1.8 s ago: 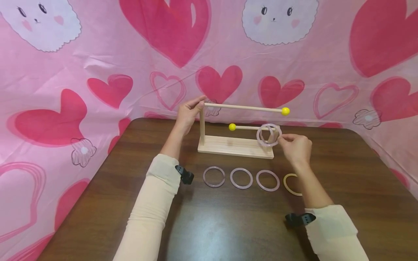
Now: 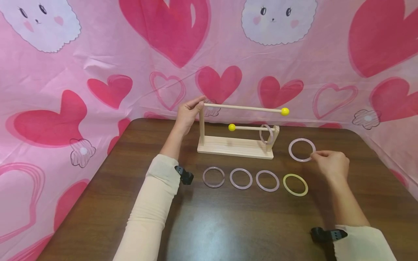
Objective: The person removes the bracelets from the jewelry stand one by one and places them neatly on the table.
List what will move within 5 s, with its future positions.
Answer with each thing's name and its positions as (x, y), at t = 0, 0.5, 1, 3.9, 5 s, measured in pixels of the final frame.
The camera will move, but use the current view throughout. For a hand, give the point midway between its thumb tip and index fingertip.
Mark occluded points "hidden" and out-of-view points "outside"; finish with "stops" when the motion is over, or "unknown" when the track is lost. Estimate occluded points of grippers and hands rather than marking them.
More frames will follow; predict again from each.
pale lavender bracelet: (302, 150) (307, 160) (315, 170) hidden (325, 186)
right hand: (317, 155) (320, 166) (331, 177) unknown

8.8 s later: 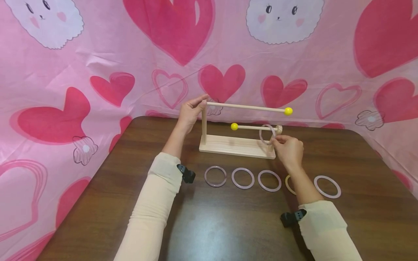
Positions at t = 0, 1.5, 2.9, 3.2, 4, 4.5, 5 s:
mottled translucent pink bracelet: (268, 134) (252, 132) (237, 130) (241, 130) (256, 127) (268, 128) (284, 129)
right hand: (275, 138) (259, 135) (247, 130) (252, 131) (268, 129) (280, 130) (297, 132)

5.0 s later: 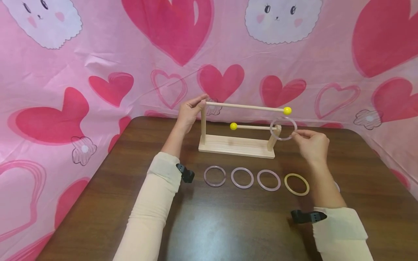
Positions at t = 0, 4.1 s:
mottled translucent pink bracelet: (283, 128) (358, 188)
right hand: (296, 132) (376, 198)

